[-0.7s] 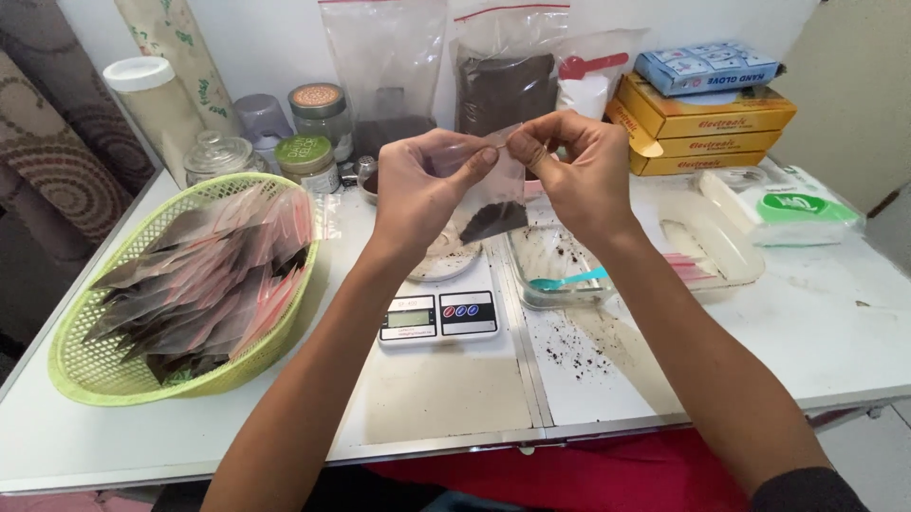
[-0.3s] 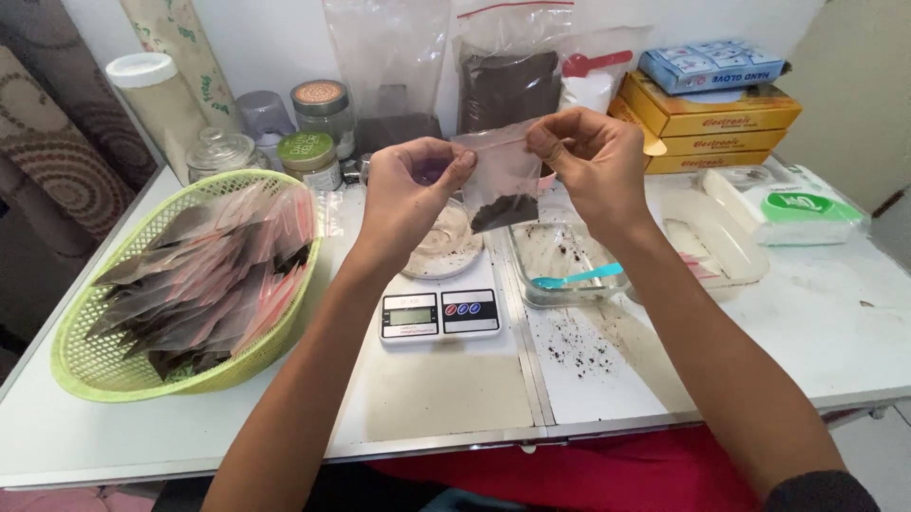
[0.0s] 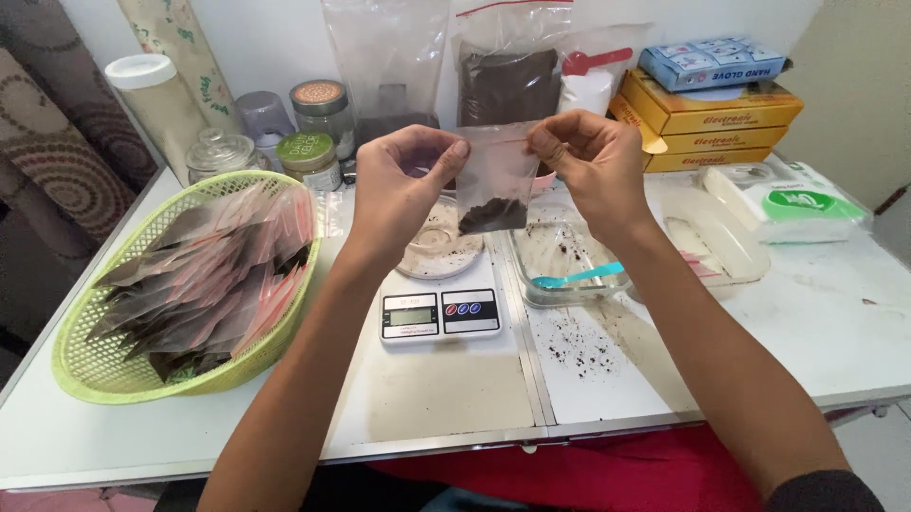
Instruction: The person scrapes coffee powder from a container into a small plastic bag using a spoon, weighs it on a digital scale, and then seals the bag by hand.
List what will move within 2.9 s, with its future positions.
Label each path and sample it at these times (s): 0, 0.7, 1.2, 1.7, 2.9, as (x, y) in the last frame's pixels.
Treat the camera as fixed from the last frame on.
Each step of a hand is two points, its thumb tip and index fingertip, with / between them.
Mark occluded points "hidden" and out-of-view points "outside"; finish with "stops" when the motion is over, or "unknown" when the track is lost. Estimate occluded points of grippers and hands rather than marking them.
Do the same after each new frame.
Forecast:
small clear zip bag of coffee powder: (494, 181) (464, 209) (475, 209) (470, 202) hidden
left hand: (469, 146)/(465, 145) (468, 161)/(467, 154) (472, 159)/(464, 165) (465, 153)/(462, 158) (199, 165)/(206, 194)
right hand: (523, 131)/(523, 133) (469, 168)/(470, 147) (465, 161)/(465, 138) (458, 158)/(460, 133) (345, 144)/(377, 197)

